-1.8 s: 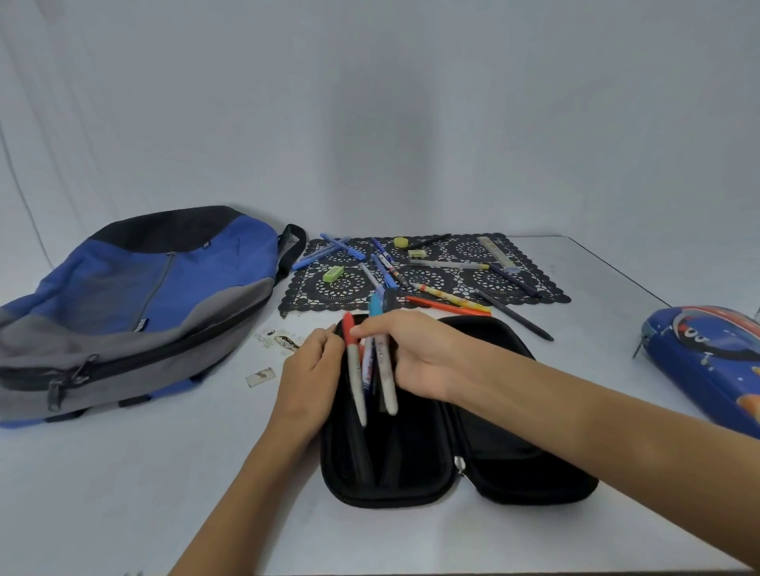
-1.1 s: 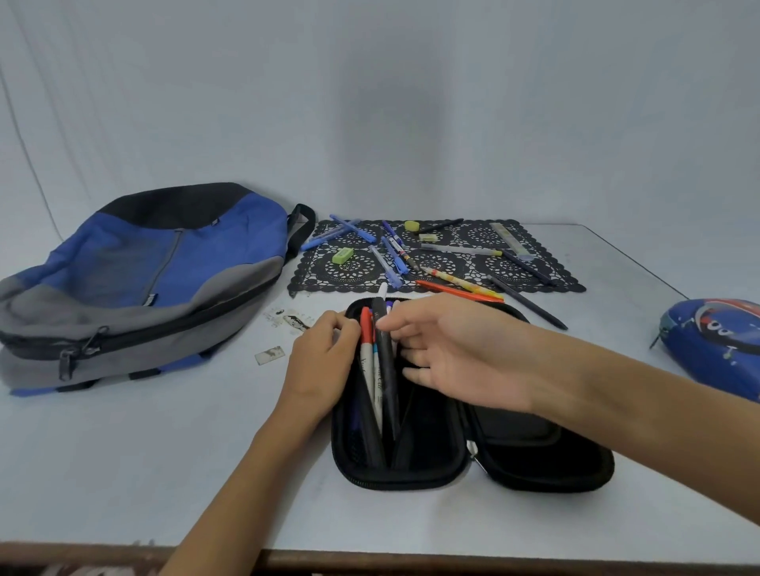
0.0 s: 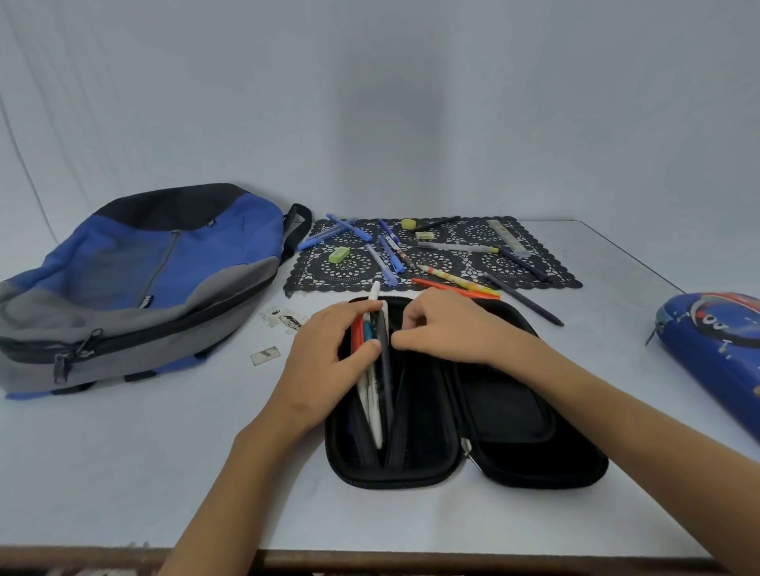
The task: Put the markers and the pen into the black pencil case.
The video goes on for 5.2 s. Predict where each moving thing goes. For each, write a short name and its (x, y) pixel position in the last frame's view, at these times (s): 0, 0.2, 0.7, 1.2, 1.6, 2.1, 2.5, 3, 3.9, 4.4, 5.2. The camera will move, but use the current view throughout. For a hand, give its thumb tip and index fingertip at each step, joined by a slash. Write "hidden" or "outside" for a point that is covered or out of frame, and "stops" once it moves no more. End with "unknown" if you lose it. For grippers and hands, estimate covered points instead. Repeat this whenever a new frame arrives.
bunch of markers: (372, 374) (370, 381) (374, 367) (374, 377) (375, 378) (376, 378) (380, 380) (382, 377) (384, 385) (382, 389) (378, 385)
left hand: (379, 341)/(386, 302) (396, 346)/(393, 305) (394, 370)/(403, 327) (393, 345)/(390, 291) (395, 351)/(380, 292) (379, 320)/(382, 296) (382, 361)/(393, 310) (391, 384)/(398, 326) (385, 351)/(393, 320) (379, 348)/(391, 331) (346, 320)/(349, 334)
right hand: (386, 337)/(408, 346) (384, 323)/(398, 332) (385, 319)/(396, 331) (389, 321)/(396, 332) (389, 322)/(397, 334) (387, 322)/(398, 335) (388, 323)/(397, 335) (388, 347)/(410, 362) stops

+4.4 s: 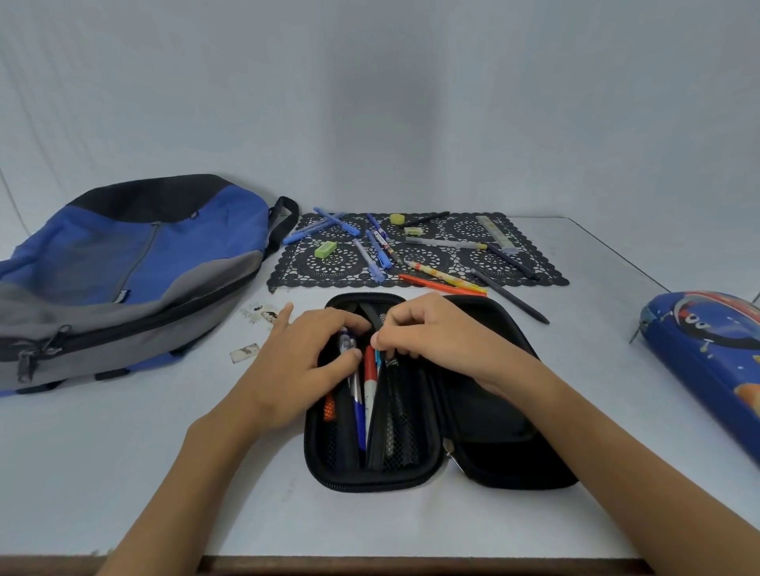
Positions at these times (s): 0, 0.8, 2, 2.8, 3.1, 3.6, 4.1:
bunch of red, black and blue pens: (476, 290) (476, 290) (513, 296) (514, 251) (464, 243) (432, 246) (391, 225)
left hand: (361, 346)/(374, 329) (327, 317)/(331, 331) (300, 353)/(301, 314) stops
right hand: (368, 340)/(389, 357) (369, 341)/(391, 358) (505, 299)/(512, 298) (511, 256)/(522, 249) (446, 256)/(461, 267) (426, 254)/(432, 260) (385, 239)/(396, 234)

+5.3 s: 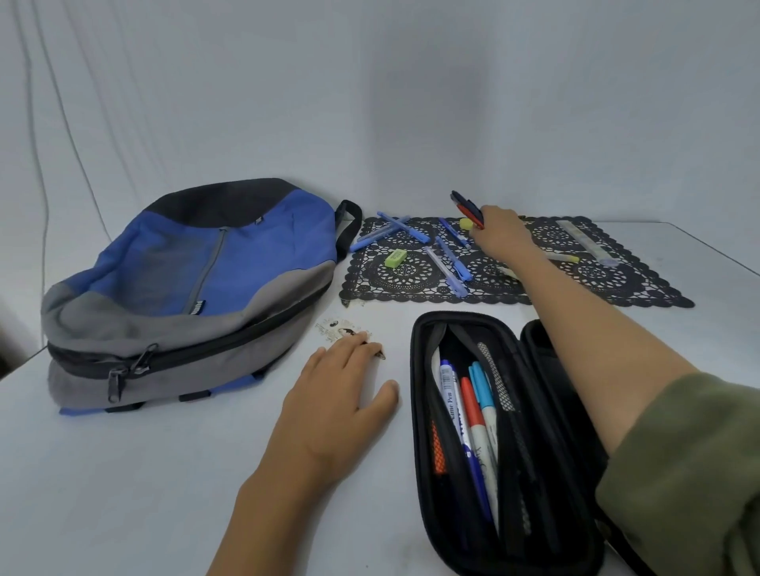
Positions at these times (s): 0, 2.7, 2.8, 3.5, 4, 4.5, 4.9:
bunch of red, black and blue pens: (477, 217) (638, 291) (641, 289) (588, 299) (490, 396) (493, 442) (493, 442)
left hand: (390, 383)/(387, 336) (474, 302)/(489, 282) (480, 313)/(501, 290) (457, 310)/(446, 288) (429, 357)/(426, 376) (424, 355)/(429, 370) (435, 362)/(433, 373)
right hand: (474, 228)/(481, 222) (470, 199)/(505, 262) (475, 190)/(513, 262) (480, 204)/(509, 247) (437, 306)/(443, 321) (454, 333)/(434, 345) (487, 318)/(446, 298)

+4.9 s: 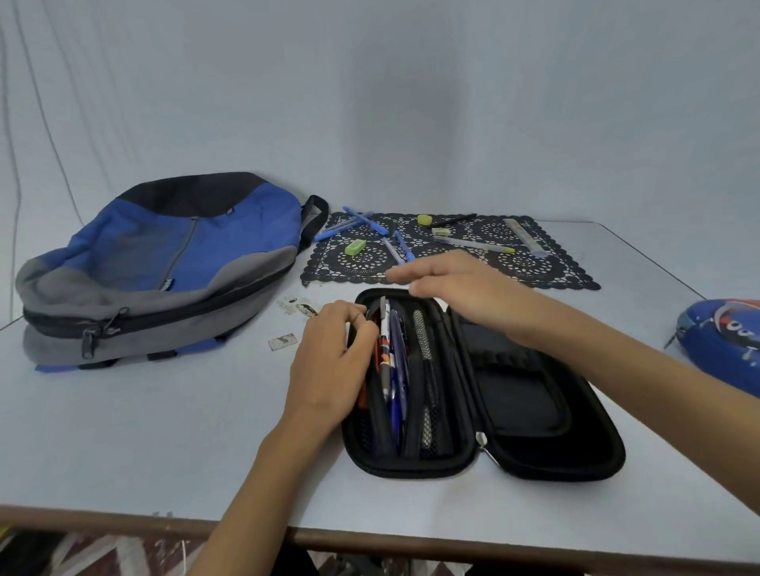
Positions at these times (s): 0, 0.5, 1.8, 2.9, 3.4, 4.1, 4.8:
black pencil case: (469, 387) (469, 387) (469, 387) (468, 389) (462, 388) (408, 390) (426, 410)
bunch of red, black and blue pens: (391, 359) (391, 359) (391, 359) (399, 372) hidden hidden (341, 365)
left hand: (368, 322)/(369, 333) (380, 327)/(373, 336) (373, 343)/(377, 314) (387, 322)/(393, 328) (434, 332)/(419, 289) (379, 330)/(384, 293) (306, 319)/(311, 283)
right hand: (410, 285)/(380, 271) (387, 332)/(386, 290) (407, 368)/(394, 333) (424, 342)/(392, 316) (483, 335)/(480, 297) (438, 333)/(441, 309) (384, 257)/(392, 248)

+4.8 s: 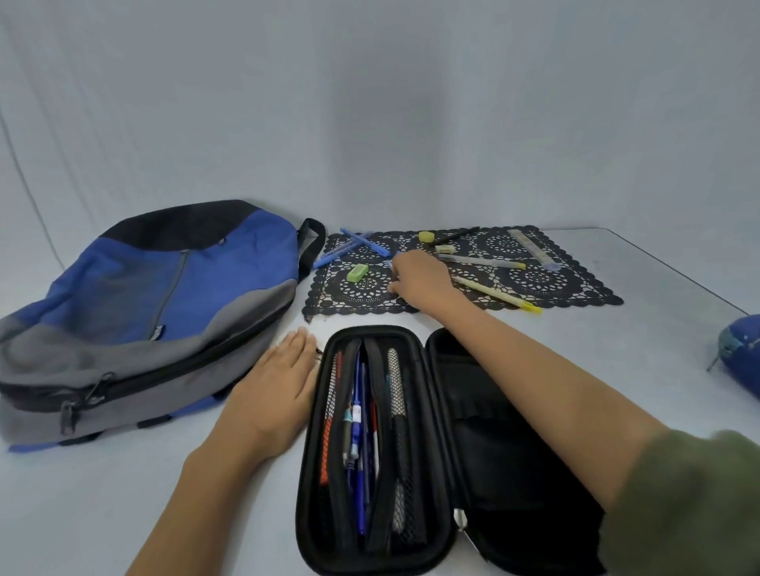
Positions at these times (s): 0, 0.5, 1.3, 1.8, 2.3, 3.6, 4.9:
bunch of light blue pens: (389, 261) (425, 252) (374, 222) (364, 222) (333, 243) (349, 244) (525, 274)
right hand: (390, 283)/(397, 272) (414, 240)/(423, 248) (383, 229)/(387, 225) (361, 230)/(367, 230) (325, 250)/(344, 242) (357, 243)/(356, 236) (442, 307)/(442, 295)

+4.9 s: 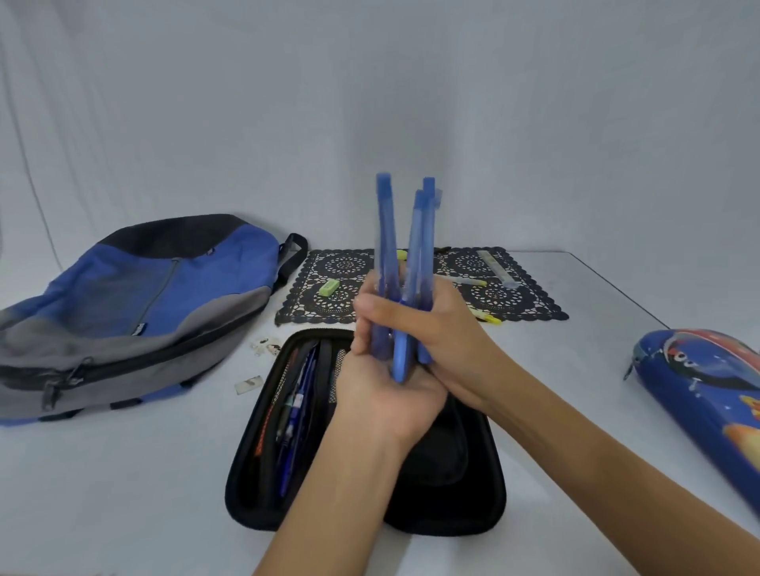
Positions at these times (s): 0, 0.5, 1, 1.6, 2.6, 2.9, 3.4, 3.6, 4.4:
bunch of light blue pens: (407, 279) (414, 293) (387, 368) (404, 358) (410, 323) (422, 322) (430, 324) (426, 328) (420, 353)
right hand: (358, 306)/(361, 297) (371, 303)/(371, 302) (402, 311)/(386, 325) (411, 315)/(391, 293) (365, 294)/(362, 301) (384, 282)/(389, 294) (403, 300)/(411, 295) (397, 313)/(410, 297) (374, 336)/(401, 323)

